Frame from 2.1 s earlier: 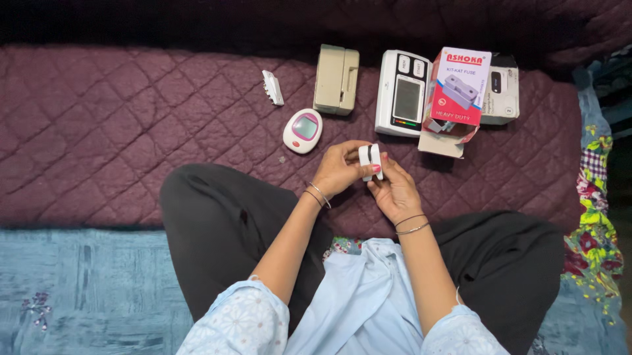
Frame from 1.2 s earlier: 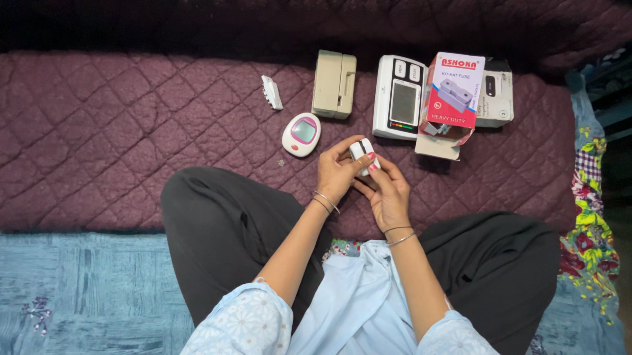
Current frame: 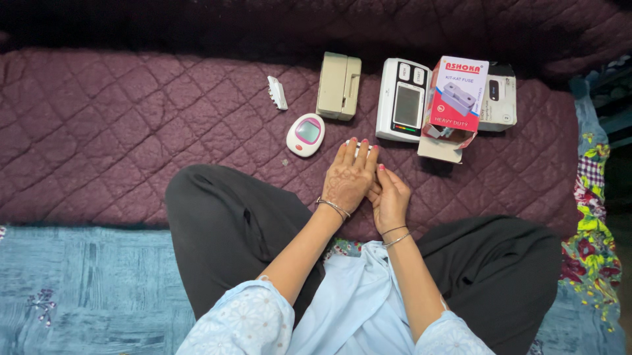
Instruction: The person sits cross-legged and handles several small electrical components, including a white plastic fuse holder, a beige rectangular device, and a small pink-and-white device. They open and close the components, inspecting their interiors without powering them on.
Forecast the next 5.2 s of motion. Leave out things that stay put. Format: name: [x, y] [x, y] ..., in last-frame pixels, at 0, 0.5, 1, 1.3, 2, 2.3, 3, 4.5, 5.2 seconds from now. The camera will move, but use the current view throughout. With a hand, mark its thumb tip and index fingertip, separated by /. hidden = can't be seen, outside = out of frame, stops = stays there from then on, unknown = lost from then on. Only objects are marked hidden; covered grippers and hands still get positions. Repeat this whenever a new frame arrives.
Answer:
white fingertip pulse oximeter: [361, 151] [366, 157] [358, 159] [359, 160] [358, 163] [357, 156] [335, 132] [261, 120] [251, 120]
left hand: [368, 169]/[372, 145] [363, 164]/[366, 158] [351, 154]/[344, 143] [347, 155]/[343, 145] [360, 166]/[347, 149] [360, 160]/[348, 143] [345, 142]/[328, 121] [275, 127]/[250, 117] [268, 129]/[244, 119]
right hand: [383, 168]/[373, 166] [378, 166]/[369, 164] [371, 164]/[365, 162] [371, 165]/[365, 163] [372, 171]/[366, 163] [372, 169]/[372, 160] [377, 167]/[372, 164] [280, 126]/[278, 109] [268, 125]/[266, 112]

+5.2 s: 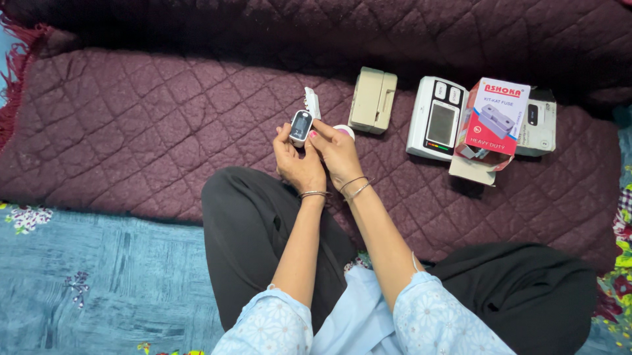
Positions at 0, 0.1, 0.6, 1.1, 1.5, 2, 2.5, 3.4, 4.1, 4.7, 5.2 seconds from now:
white fingertip pulse oximeter: [300, 128] [299, 127] [281, 115] [277, 114] [282, 117] stops
pink-and-white oval glucose meter: [343, 133] [343, 133] [343, 133] [343, 133] [343, 133] [335, 145] [340, 145] [368, 159] [396, 164] [399, 170] [402, 172]
left hand: [311, 138]/[291, 127] [311, 137]/[290, 127] [295, 125]/[273, 117] [290, 120]/[267, 115] [299, 117]/[257, 118] [308, 120]/[295, 113] [331, 133]/[324, 123] [386, 165]/[361, 137] [398, 163]/[389, 141] [390, 169]/[398, 148] [404, 181]/[409, 148]
right hand: [312, 134]/[310, 122] [311, 133]/[308, 121] [310, 132]/[308, 120] [327, 135]/[324, 121] [335, 139]/[331, 124] [354, 144]/[349, 132] [367, 145]/[362, 134] [394, 161]/[392, 149] [420, 169]/[411, 159] [412, 171]/[409, 157] [415, 168]/[409, 160]

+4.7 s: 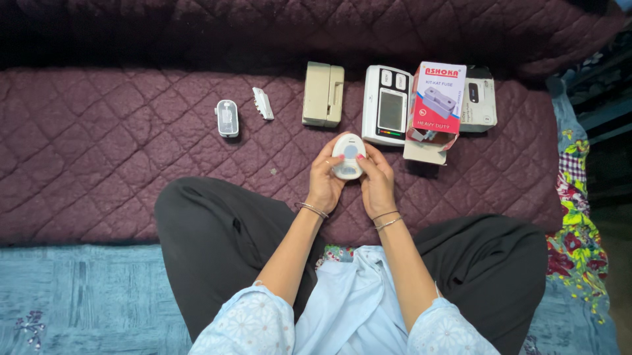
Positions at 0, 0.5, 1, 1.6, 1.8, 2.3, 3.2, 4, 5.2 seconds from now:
small round white battery cover: [351, 151] [355, 155] [359, 159] [361, 162] [361, 162] [363, 164] [381, 161] [365, 172] hidden
left hand: [340, 157]/[346, 135] [354, 168]/[355, 135] [358, 170]/[360, 139] [360, 173]/[364, 147] [360, 171]/[362, 145] [361, 174]/[358, 140] [356, 171]/[351, 140] [345, 159]/[338, 135] [342, 159]/[342, 137]
right hand: [361, 157]/[358, 143] [364, 154]/[359, 146] [368, 151]/[362, 147] [371, 152]/[366, 147] [372, 154]/[364, 148] [376, 158]/[368, 147] [392, 156]/[374, 153] [373, 156]/[373, 146] [350, 166]/[350, 161]

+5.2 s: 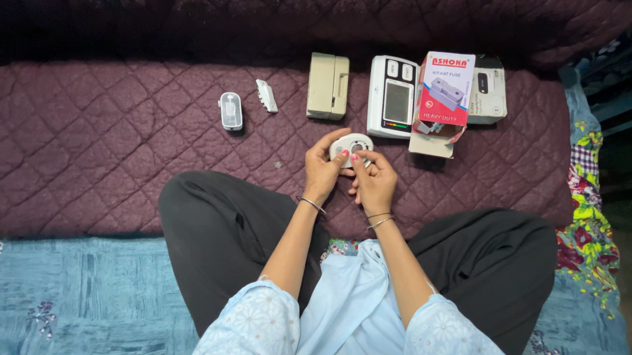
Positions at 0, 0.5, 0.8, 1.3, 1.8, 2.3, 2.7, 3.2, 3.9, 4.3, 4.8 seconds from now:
small round white battery cover: hidden hidden [372, 162] [369, 170] [368, 171] [368, 176] stops
left hand: [347, 153]/[347, 131] [347, 151]/[351, 134] [353, 153]/[348, 132] [344, 153]/[344, 131] [342, 157]/[344, 132] [352, 166]/[355, 135] [355, 163]/[360, 146] [350, 162]/[359, 148] [355, 158]/[356, 151] [351, 157]/[353, 148] [348, 158]/[353, 146]
right hand: [355, 160]/[355, 156] [352, 162]/[355, 155] [355, 165]/[354, 154] [398, 159]/[402, 150] [365, 159]/[378, 139] [359, 156]/[370, 142] [359, 153]/[369, 147] [359, 155]/[369, 148] [363, 150]/[364, 141] [363, 148]/[362, 140] [364, 158]/[361, 142]

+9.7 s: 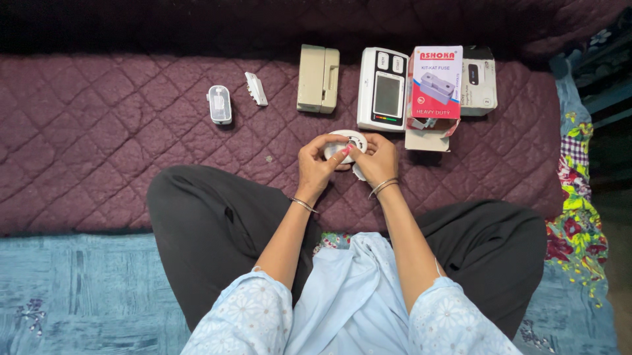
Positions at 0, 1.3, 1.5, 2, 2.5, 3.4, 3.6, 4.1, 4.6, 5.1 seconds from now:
left hand: [347, 152]/[347, 141] [327, 139]/[344, 142] [326, 138]/[343, 142] [324, 139]/[342, 143] [349, 148]/[346, 144] [343, 145]/[344, 142] stops

